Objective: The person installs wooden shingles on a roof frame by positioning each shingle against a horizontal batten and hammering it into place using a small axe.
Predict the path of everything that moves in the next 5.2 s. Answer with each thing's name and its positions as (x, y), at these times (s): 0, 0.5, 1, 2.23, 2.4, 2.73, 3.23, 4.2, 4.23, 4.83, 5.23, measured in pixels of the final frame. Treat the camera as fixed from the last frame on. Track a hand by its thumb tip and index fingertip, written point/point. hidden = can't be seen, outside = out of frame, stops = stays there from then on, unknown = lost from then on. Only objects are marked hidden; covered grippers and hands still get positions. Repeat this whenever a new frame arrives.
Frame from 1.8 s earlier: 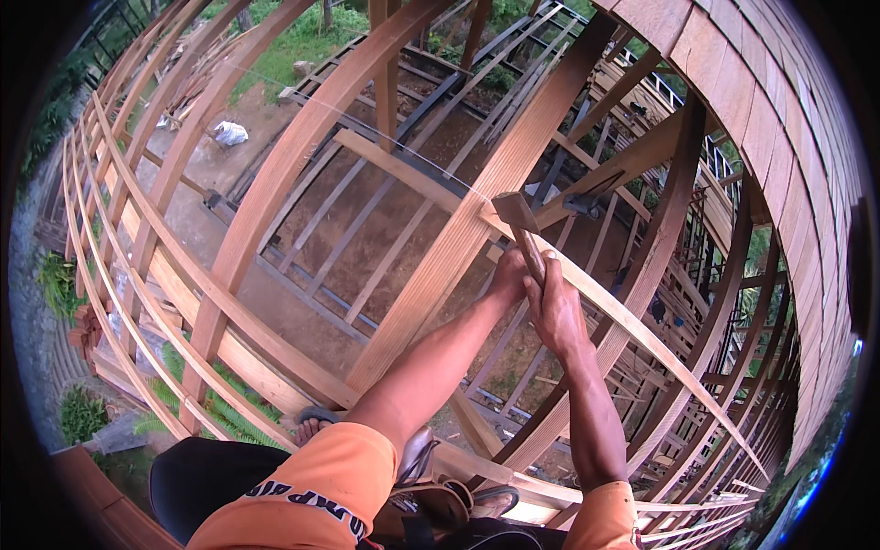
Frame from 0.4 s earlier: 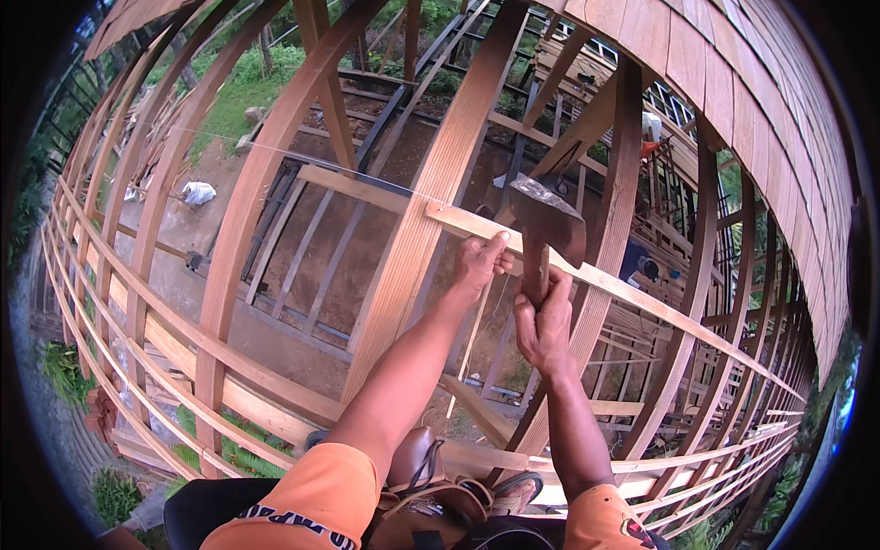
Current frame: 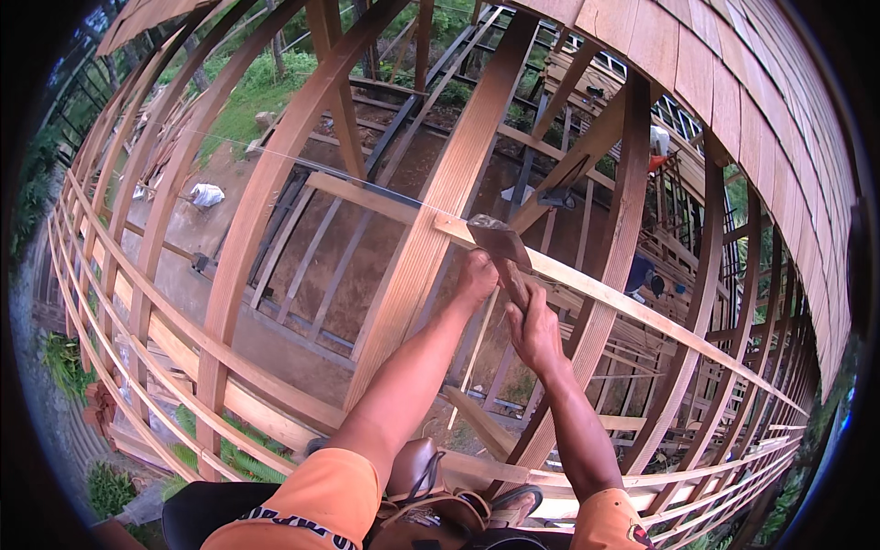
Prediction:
small axe with wooden handle: (506, 261) (514, 256) (518, 260) (635, 350) (486, 236) (567, 244) (672, 355) (525, 247) (523, 253) (496, 226) (478, 237)
left hand: (508, 251)/(509, 261) (510, 247)/(515, 261) (512, 248)/(516, 261) (519, 250)/(520, 261) (515, 247)/(518, 255) (517, 247)/(518, 263) (516, 251)/(516, 254) (519, 252)/(515, 245) (519, 252)/(514, 247) (527, 253)/(520, 250) (513, 251)/(507, 243)
right hand: (508, 306)/(524, 277) (509, 311)/(522, 283) (507, 309)/(520, 284) (521, 318)/(530, 283) (501, 288)/(515, 278) (534, 295)/(543, 290) (570, 351)/(571, 295) (514, 293)/(527, 277) (517, 296)/(529, 277) (503, 281)/(516, 279) (491, 288)/(503, 289)

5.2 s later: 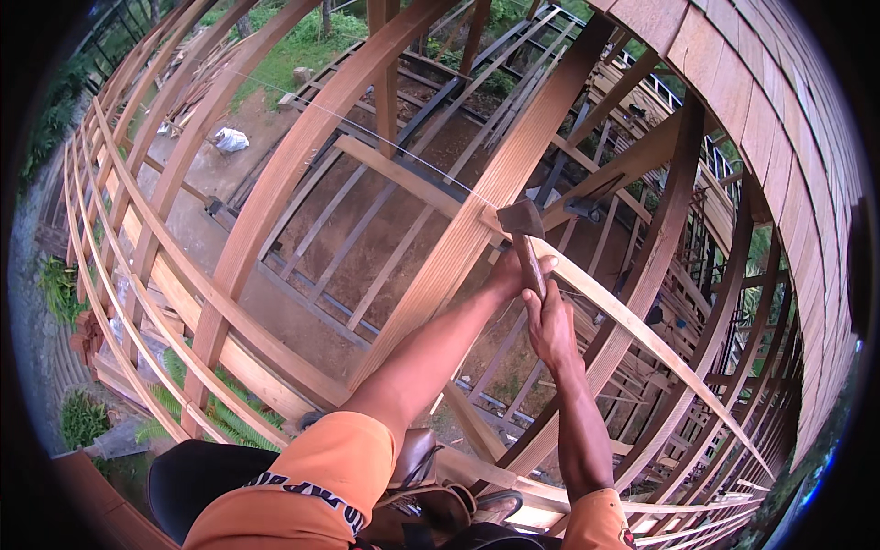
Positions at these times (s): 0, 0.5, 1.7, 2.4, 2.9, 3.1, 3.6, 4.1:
small axe with wooden handle: (524, 239) (563, 313) (504, 380) (496, 371) (490, 373) (489, 370) (488, 375) (492, 305)
left hand: (551, 259)/(544, 249) (483, 254)/(468, 268) (407, 216)/(395, 226) (448, 220)/(427, 205) (462, 216)/(459, 204) (459, 212)/(453, 203) (466, 213)/(461, 210) (479, 216)/(476, 210)
right hand: (528, 294)/(537, 295) (554, 340)/(569, 334) (533, 393)/(543, 379) (533, 385)/(542, 373) (534, 382)/(537, 369) (533, 383)/(537, 372) (531, 384)/(537, 370) (487, 345)/(486, 344)

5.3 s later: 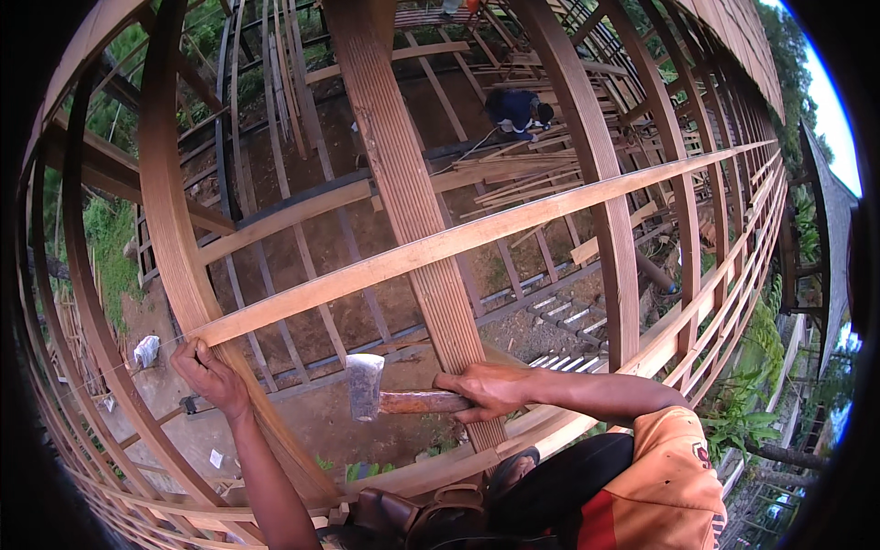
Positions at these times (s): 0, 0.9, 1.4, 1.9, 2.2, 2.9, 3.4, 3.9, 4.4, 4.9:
small axe with wooden handle: (392, 400) (416, 400) (407, 397) (424, 335) (408, 340) (406, 382) (423, 411) (414, 407) (461, 345) (532, 304)
left hand: (200, 344)/(196, 342) (212, 348)/(199, 344) (212, 344)/(201, 339) (376, 548)/(374, 546) (465, 537)/(465, 529) (437, 536)/(436, 528) (421, 539)/(420, 532) (318, 502)/(303, 491) (413, 231)/(405, 225) (430, 229)/(424, 229)
right hand: (460, 417)/(448, 391) (473, 418)/(459, 389) (461, 414)/(454, 383) (460, 386)/(457, 354) (454, 389)/(450, 356) (450, 411)/(443, 379) (452, 424)/(452, 396) (452, 424)/(449, 396) (475, 406)/(480, 371) (521, 368)/(534, 331)

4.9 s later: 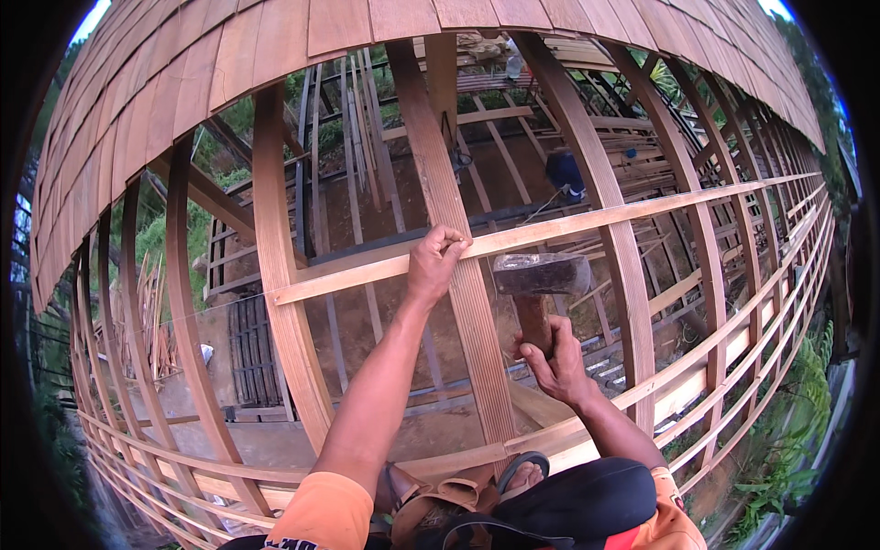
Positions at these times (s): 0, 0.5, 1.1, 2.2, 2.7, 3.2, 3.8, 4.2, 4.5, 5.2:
small axe with wooden handle: (535, 296) (496, 251) (503, 260) (497, 332) (501, 249) (498, 249) (585, 220) (525, 243) (494, 265) (496, 332)
left hand: (467, 242)/(463, 242) (466, 246)/(465, 245) (466, 247)/(460, 241) (416, 261)/(432, 262) (435, 251)/(445, 252) (428, 254)/(436, 252) (430, 253)/(433, 252) (431, 251)/(434, 251) (428, 252)/(436, 251) (423, 260)/(429, 261)
right hand: (524, 348)/(537, 320) (516, 302)/(519, 274) (515, 317)/(522, 288) (486, 370)/(496, 349) (519, 302)/(523, 271) (518, 303)/(524, 277) (536, 297)/(562, 254) (520, 303)/(536, 275) (518, 312)/(525, 291) (480, 372)/(491, 366)

